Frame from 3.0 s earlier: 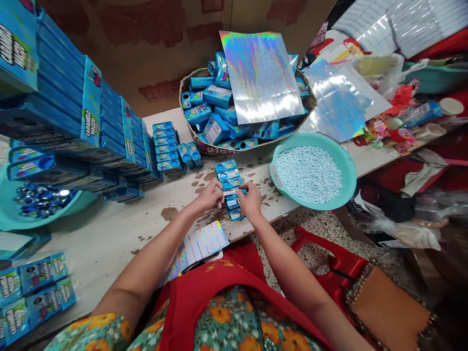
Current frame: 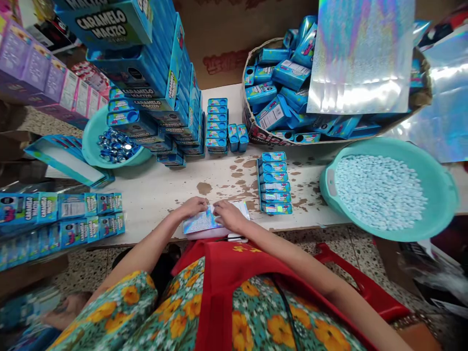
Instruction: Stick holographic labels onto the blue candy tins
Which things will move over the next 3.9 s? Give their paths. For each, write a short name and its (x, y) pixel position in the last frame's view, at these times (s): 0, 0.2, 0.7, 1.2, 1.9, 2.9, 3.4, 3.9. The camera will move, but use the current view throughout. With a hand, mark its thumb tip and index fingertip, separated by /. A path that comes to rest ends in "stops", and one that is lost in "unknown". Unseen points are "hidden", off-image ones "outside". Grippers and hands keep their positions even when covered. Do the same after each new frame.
holographic label sheet: (214, 219) (219, 218) (235, 221) (235, 221) (215, 221) (220, 219) (225, 221) (225, 221)
holographic label: hidden (222, 207) (272, 181) (276, 174) (276, 173) (276, 173) hidden hidden
holographic label: hidden hidden hidden hidden hidden (238, 189) (275, 162) (277, 162)
left hand: (207, 209)/(206, 211) (215, 204)/(217, 202) (264, 180)/(263, 179) (261, 178)/(260, 175) (206, 215)/(199, 219) (238, 192)/(233, 199) (267, 165)/(263, 162) (269, 184)/(264, 172)
right hand: (218, 218)/(213, 215) (227, 203)/(228, 205) (275, 181)/(274, 182) (286, 174)/(289, 169) (228, 200)/(224, 194) (240, 187)/(244, 189) (279, 161)/(278, 163) (283, 160)/(290, 155)

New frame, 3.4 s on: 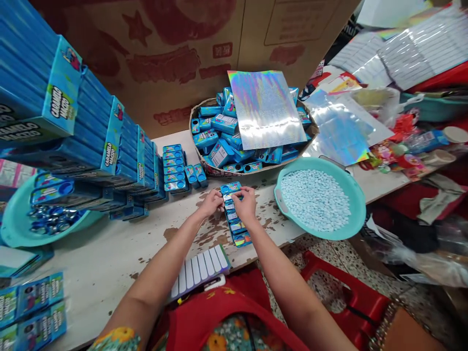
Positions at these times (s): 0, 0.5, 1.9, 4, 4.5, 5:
holographic label sheet: (197, 271) (197, 271) (197, 271) (197, 271) (165, 313) (188, 261)
row of blue candy tins: (237, 214) (237, 214) (237, 214) (107, 261) (97, 262) (97, 262)
left hand: (224, 201)/(221, 199) (228, 220)/(224, 208) (186, 245)/(191, 236) unknown
right hand: (233, 195)/(233, 196) (236, 193)/(242, 187) (196, 237)/(199, 236) (117, 248)/(121, 232) (172, 320)/(169, 310) (200, 237)/(200, 238)

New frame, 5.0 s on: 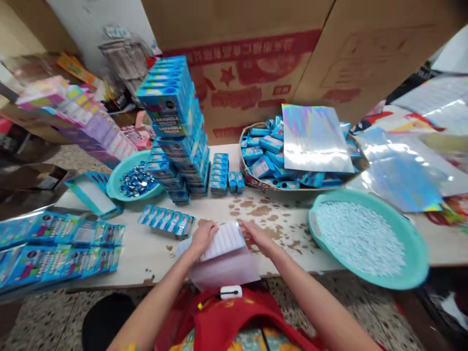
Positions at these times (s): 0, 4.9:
holographic label sheet: (222, 249) (284, 146)
left hand: (220, 230)/(219, 235) (214, 193)/(207, 197)
right hand: (241, 227)/(237, 231) (318, 219)/(310, 217)

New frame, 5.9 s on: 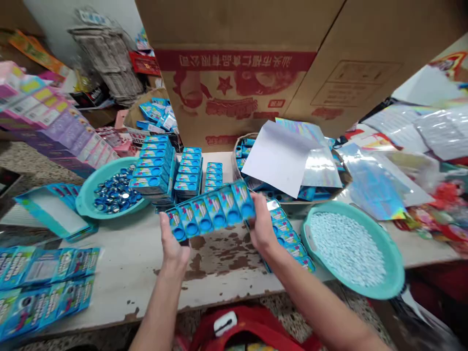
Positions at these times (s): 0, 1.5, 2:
stack of blue candy tins: (211, 212) (146, 188) (207, 236)
left hand: (161, 212)/(176, 201) (140, 211)/(111, 198) (152, 238)/(177, 228)
right hand: (256, 194)/(247, 188) (221, 206)/(201, 210) (250, 235)/(234, 229)

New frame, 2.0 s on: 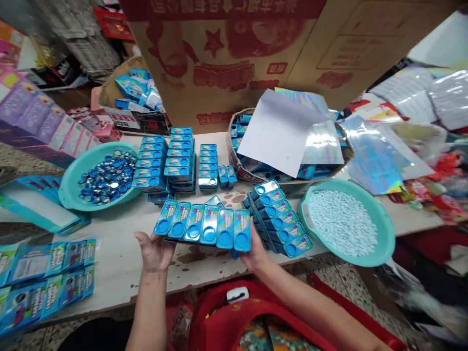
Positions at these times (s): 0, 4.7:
holographic label sheet: (279, 133) outside
stack of blue candy tins: (203, 225) (223, 218)
left hand: (141, 232)/(170, 219) outside
right hand: (249, 221)/(232, 216) outside

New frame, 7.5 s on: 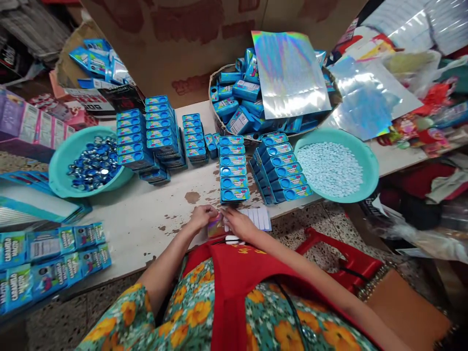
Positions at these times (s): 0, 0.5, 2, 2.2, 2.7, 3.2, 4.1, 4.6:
holographic label: hidden (218, 218) (230, 191) (230, 192) stops
holographic label: hidden hidden hidden hidden hidden hidden (216, 218) (227, 204)
left hand: (216, 214)/(217, 215) (218, 212)/(217, 214) (222, 195)/(224, 192) (219, 193)/(222, 191) (220, 191)/(222, 190) (219, 208)/(220, 208) (212, 215)/(213, 219) (224, 207)/(226, 212)
right hand: (225, 224)/(219, 211) (226, 224)/(226, 220) (238, 194)/(240, 196) (237, 192)/(239, 193) (238, 192)/(240, 193) (239, 191)/(248, 184) (221, 229)/(218, 226) (233, 199)/(237, 202)

